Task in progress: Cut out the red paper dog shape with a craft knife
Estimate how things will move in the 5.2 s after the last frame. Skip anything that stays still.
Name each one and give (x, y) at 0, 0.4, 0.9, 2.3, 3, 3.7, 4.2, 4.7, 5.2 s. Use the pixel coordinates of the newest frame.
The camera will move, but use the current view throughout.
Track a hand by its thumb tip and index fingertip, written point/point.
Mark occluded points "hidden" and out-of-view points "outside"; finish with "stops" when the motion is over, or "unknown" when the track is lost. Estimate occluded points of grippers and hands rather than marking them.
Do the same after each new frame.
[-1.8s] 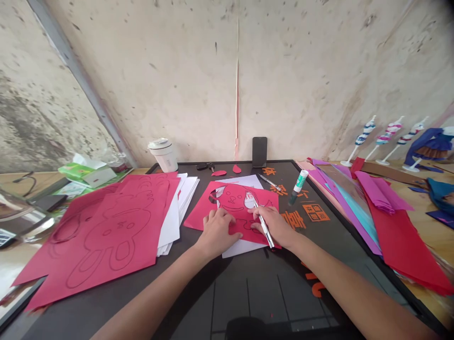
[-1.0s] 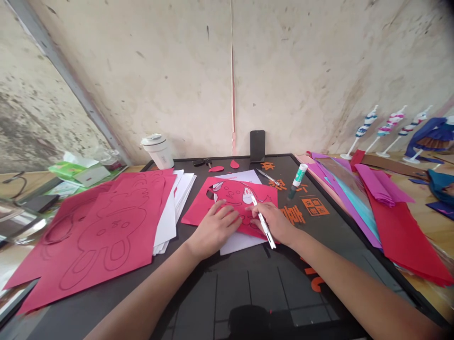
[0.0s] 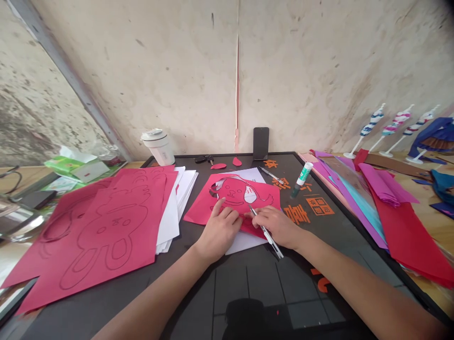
red paper with dog drawing: (233, 203) (234, 203) (233, 206) (230, 208) (238, 213) (238, 197) (239, 202) (235, 203) (244, 192)
silver and white craft knife: (267, 234) (270, 236) (281, 213) (276, 225) (276, 224) (280, 211) (280, 215) (282, 208) (280, 207)
left hand: (236, 219)/(241, 222) (235, 220)/(238, 225) (238, 233)/(238, 237) (225, 234)/(231, 226) (241, 240)/(235, 219) (224, 203)/(221, 182) (239, 244)/(241, 251) (221, 239)/(234, 238) (226, 191)/(235, 197)
right hand: (258, 223)/(257, 232) (258, 222)/(259, 231) (263, 211)/(269, 211) (266, 221)/(265, 222) (273, 217)/(276, 219) (272, 209)/(276, 208) (272, 212)/(274, 215) (274, 202)/(277, 204) (272, 201)/(280, 201)

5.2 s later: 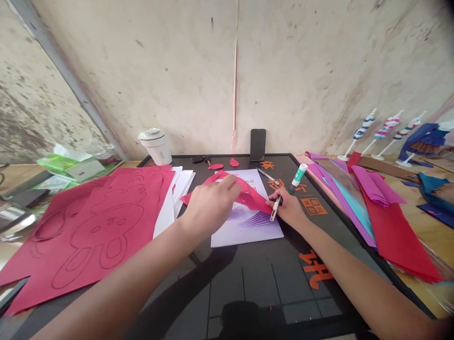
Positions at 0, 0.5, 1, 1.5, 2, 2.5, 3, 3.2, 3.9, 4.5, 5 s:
red paper with dog drawing: (240, 192) (253, 159) (240, 200) (234, 190) (233, 199) (231, 186) (233, 192) (233, 201) (229, 203) stops
silver and white craft knife: (275, 207) (293, 204) (285, 208) (276, 214) (276, 209) (279, 201) (286, 199) (292, 195) (279, 221) (293, 206) (258, 211)
left hand: (222, 190)/(231, 196) (233, 168)/(246, 167) (220, 198)/(216, 179) (217, 183)/(222, 169) (206, 222)/(213, 209) (215, 184)/(225, 174) (219, 218)/(238, 208) (218, 234)/(236, 228) (236, 247)/(236, 231) (246, 269)/(239, 239) (246, 271)/(242, 242)
right hand: (268, 201)/(275, 201) (275, 194)/(289, 193) (278, 200)/(279, 204) (273, 203)/(270, 212) (275, 210)/(271, 212) (273, 195)/(276, 199) (272, 194)/(283, 194) (278, 189)/(287, 191) (261, 214)/(257, 215) (276, 196)/(260, 202) (239, 207)/(235, 210)

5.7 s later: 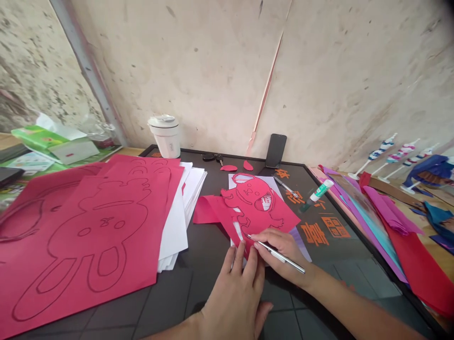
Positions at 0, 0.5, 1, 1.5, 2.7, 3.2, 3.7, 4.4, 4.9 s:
silver and white craft knife: (277, 255) (276, 256) (280, 259) (284, 259) (289, 241) (290, 235) (293, 233) (298, 273) (283, 277)
left hand: (276, 305)/(264, 261) (274, 303)/(264, 261) (272, 304)/(263, 261) (272, 304)/(264, 261) (257, 291)/(262, 266) (253, 282)/(260, 269) (254, 284)/(260, 268) (254, 279)/(271, 252) (240, 269)/(249, 227)
right hand: (258, 243)/(248, 241) (256, 244)/(246, 244) (259, 246)/(248, 246) (264, 250)/(253, 251) (270, 244)/(260, 245) (273, 240)/(264, 242) (277, 239)/(269, 238) (282, 262)/(278, 262) (275, 268)/(275, 274)

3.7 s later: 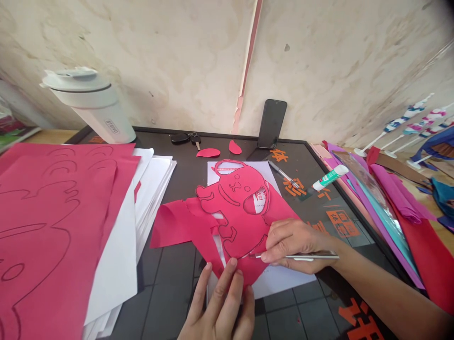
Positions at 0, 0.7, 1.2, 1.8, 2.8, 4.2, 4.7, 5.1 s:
red paper with dog drawing: (234, 216) (235, 230) (235, 231) (236, 232) (229, 249) (227, 233) stops
silver and white craft knife: (297, 257) (301, 314) (282, 323) (291, 338) (303, 335) (310, 278) (312, 280) (315, 279)
left hand: (242, 317)/(250, 294) (239, 331)/(264, 297) (221, 309)/(231, 261) (225, 309)/(245, 263) (241, 324)/(256, 281) (249, 327)/(262, 287) (250, 328)/(263, 282) (249, 328)/(263, 283)
right hand: (274, 265)/(262, 265) (279, 294)/(274, 299) (270, 308)/(270, 321) (272, 314)/outside (286, 316)/(289, 334) (278, 272)/(267, 265) (281, 274)/(268, 269) (286, 274)/(273, 273)

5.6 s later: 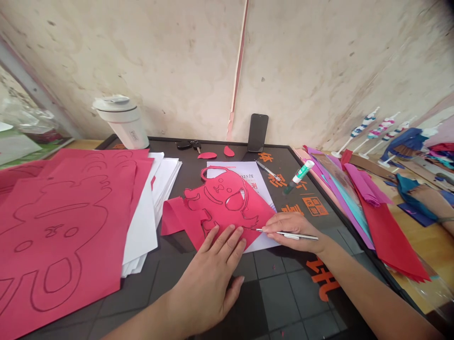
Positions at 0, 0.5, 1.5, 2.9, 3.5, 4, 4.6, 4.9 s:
red paper with dog drawing: (221, 209) (221, 209) (227, 217) (224, 215) stops
silver and white craft knife: (289, 234) (296, 222) (283, 228) (291, 240) (286, 240) (288, 242) stops
left hand: (238, 274)/(249, 244) (239, 273)/(248, 250) (224, 267)/(237, 267) (229, 275)/(249, 263) (231, 276)/(248, 264) (229, 271)/(250, 255) stops
right hand: (270, 236)/(260, 234) (274, 224)/(265, 216) (267, 237)/(258, 227) (273, 238)/(259, 230) (269, 244)/(257, 246) (269, 248)/(257, 247) (272, 253)/(259, 250) (274, 251)/(262, 248)

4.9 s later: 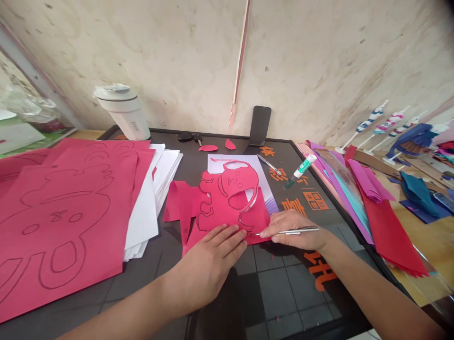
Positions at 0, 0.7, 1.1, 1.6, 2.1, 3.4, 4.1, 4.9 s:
red paper with dog drawing: (223, 204) (213, 204) (212, 201) (214, 210) (210, 210) stops
silver and white craft knife: (289, 231) (293, 229) (279, 229) (294, 216) (287, 216) (277, 219) (280, 225) (277, 223)
left hand: (227, 260)/(247, 246) (230, 254)/(242, 235) (236, 255)/(233, 236) (245, 234)/(250, 229) (251, 214)/(247, 198) (251, 222)/(252, 203) stops
right hand: (272, 241)/(260, 239) (269, 223)/(258, 218) (262, 227)/(252, 216) (278, 208)/(266, 199) (274, 209)/(264, 199) (267, 212)/(253, 203) (270, 216)/(255, 209) (266, 215)/(251, 208)

